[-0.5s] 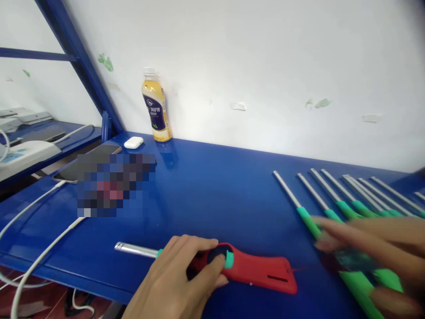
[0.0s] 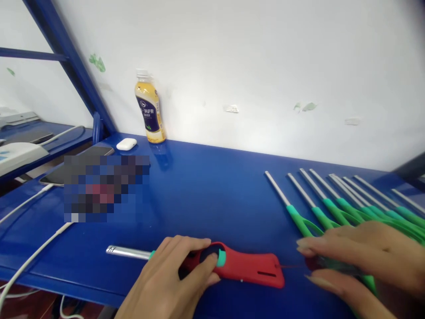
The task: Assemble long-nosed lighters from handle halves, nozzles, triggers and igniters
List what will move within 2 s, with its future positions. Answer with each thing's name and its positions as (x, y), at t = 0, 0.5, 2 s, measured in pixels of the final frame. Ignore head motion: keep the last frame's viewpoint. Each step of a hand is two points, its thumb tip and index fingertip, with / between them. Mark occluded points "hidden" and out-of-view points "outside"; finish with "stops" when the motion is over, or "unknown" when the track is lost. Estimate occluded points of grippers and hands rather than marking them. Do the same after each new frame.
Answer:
red long-nosed lighter: (209, 261) (203, 263) outside
small screwdriver with translucent handle: hidden (309, 256) outside
left hand: (198, 265)/(218, 255) (193, 272)/(197, 233) unknown

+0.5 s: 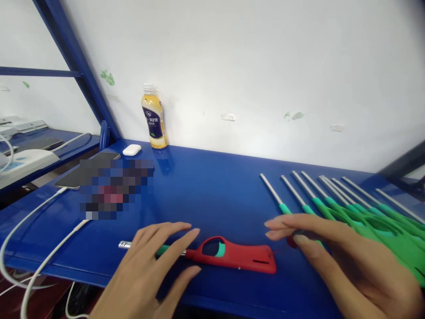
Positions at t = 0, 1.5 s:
red long-nosed lighter: (206, 253) (245, 301)
small screwdriver with translucent handle: (294, 241) outside
right hand: (296, 245)/(280, 220) outside/(287, 299)

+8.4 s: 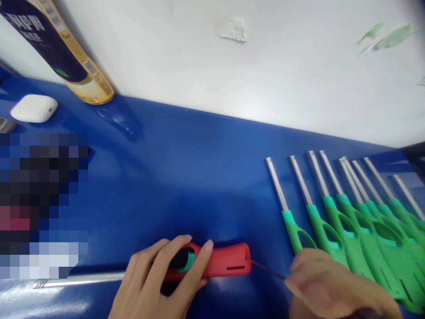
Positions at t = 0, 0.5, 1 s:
small screwdriver with translucent handle: (290, 283) (294, 287) (297, 292)

